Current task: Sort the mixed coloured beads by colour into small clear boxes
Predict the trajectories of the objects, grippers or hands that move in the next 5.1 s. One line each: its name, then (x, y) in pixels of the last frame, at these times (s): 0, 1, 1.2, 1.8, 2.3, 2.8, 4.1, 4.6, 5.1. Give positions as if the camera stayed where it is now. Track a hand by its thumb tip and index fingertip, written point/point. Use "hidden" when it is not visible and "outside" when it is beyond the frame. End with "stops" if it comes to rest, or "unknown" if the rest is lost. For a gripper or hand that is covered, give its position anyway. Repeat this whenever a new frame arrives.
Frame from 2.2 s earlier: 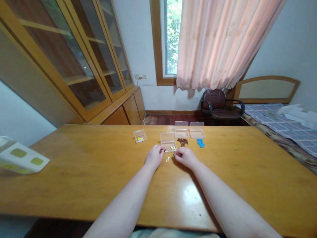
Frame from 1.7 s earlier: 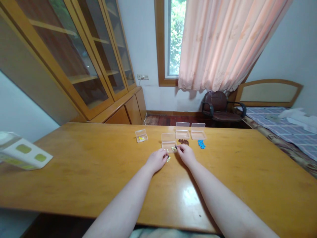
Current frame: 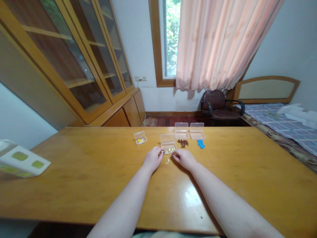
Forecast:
clear hinged box with pale yellow beads: (168, 147) (168, 147) (168, 147) (168, 147) (168, 147) (168, 147) (168, 147) (169, 147) (162, 142)
left hand: (163, 153)/(165, 152) (165, 162)/(165, 164) (164, 159)/(165, 161) (167, 160)/(168, 160) (167, 161)/(167, 162) (167, 157)/(167, 158) (169, 158)/(169, 160) (167, 156)/(168, 148) (166, 157)/(164, 146)
right hand: (173, 156)/(172, 156) (172, 162)/(167, 162) (172, 161)/(169, 162) (174, 160)/(172, 161) (174, 157)/(173, 158) (176, 159)/(175, 160) (177, 151)/(175, 150) (177, 152)/(174, 152) (174, 157)/(169, 150)

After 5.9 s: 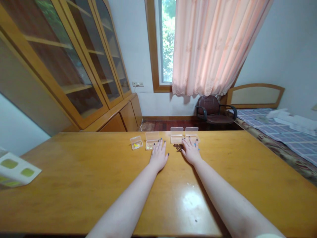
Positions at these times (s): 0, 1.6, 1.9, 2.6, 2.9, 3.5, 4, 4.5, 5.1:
clear hinged box for brown beads: (177, 138) hidden (177, 147) (179, 150) (178, 153) (177, 150) stops
pile of brown beads: (179, 147) hidden (180, 157) (180, 161) (179, 164) stops
left hand: (167, 154)/(165, 142) (177, 164)/(175, 153) (176, 165)/(175, 153) (177, 169)/(176, 156) (179, 174)/(175, 159) (176, 169)/(174, 156) (171, 162)/(172, 162) (173, 156)/(174, 155) (178, 162)/(179, 162)

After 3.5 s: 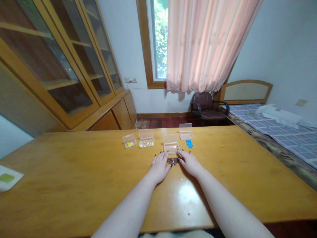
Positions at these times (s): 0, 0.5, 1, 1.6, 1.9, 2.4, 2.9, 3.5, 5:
left hand: (170, 165)/(168, 153) (165, 159)/(166, 158) (167, 153)/(168, 152) (172, 159)/(173, 159) (171, 159)/(172, 159) (168, 157)/(168, 158) (169, 158)/(169, 159) (168, 161)/(168, 162) (167, 152)/(168, 151)
right hand: (180, 159)/(176, 151) (179, 157)/(177, 158) (180, 158)/(177, 158) (178, 157)/(177, 159) (178, 157)/(178, 159) (179, 156)/(179, 158) (178, 146)/(178, 147) (183, 155)/(183, 156) (181, 158)/(179, 160)

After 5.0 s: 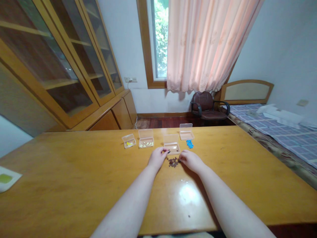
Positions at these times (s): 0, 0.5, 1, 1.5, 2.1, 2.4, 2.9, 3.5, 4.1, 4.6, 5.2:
left hand: (168, 152)/(168, 152) (168, 153)/(169, 152) (162, 159)/(163, 158) (162, 161)/(163, 162) (166, 154)/(167, 152) (168, 159)/(169, 160) (167, 159)/(167, 159) (167, 159)/(167, 159) (167, 160)/(167, 160) (167, 153)/(167, 153) (167, 151)/(168, 150)
right hand: (181, 159)/(180, 161) (180, 157)/(179, 158) (179, 152)/(177, 151) (178, 156)/(177, 157) (178, 157)/(176, 159) (178, 156)/(177, 158) (180, 151)/(178, 150) (176, 160)/(174, 161) (180, 148)/(179, 149) (181, 151)/(179, 152) (179, 154)/(176, 152)

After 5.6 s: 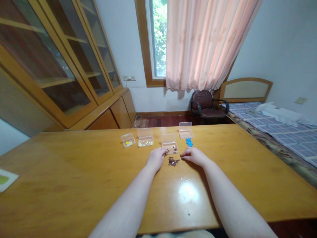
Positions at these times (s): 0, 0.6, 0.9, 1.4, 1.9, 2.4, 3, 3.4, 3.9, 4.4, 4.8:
left hand: (165, 154)/(169, 153) (165, 154)/(168, 152) (169, 158)/(171, 156) (167, 159)/(169, 159) (167, 157)/(167, 158) (165, 152)/(166, 152) (160, 164)/(158, 161) (162, 158)/(161, 160) (165, 152)/(166, 151) (168, 159)/(168, 160) (167, 158)/(168, 159)
right hand: (183, 158)/(181, 157) (180, 158)/(180, 160) (180, 157)/(180, 159) (178, 152)/(177, 153) (178, 158)/(177, 160) (178, 153)/(177, 155) (180, 152)/(177, 151) (178, 154)/(176, 154) (175, 159)/(173, 160) (177, 158)/(177, 161) (177, 158)/(177, 161)

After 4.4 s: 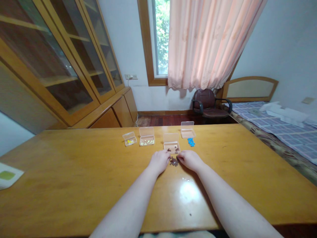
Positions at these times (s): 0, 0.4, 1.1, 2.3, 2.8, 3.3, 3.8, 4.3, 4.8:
left hand: (169, 158)/(170, 160) (169, 157)/(170, 158) (169, 158)/(168, 158) (170, 158)/(170, 159) (168, 151)/(170, 150) (171, 161)/(171, 162) (172, 156)/(173, 156) stops
right hand: (179, 158)/(179, 161) (179, 157)/(179, 161) (180, 152)/(178, 152) (179, 150)/(177, 149) (182, 159)/(180, 159) (182, 158)/(181, 160) (180, 150)/(178, 148) (174, 160)/(173, 161) (176, 157)/(173, 155)

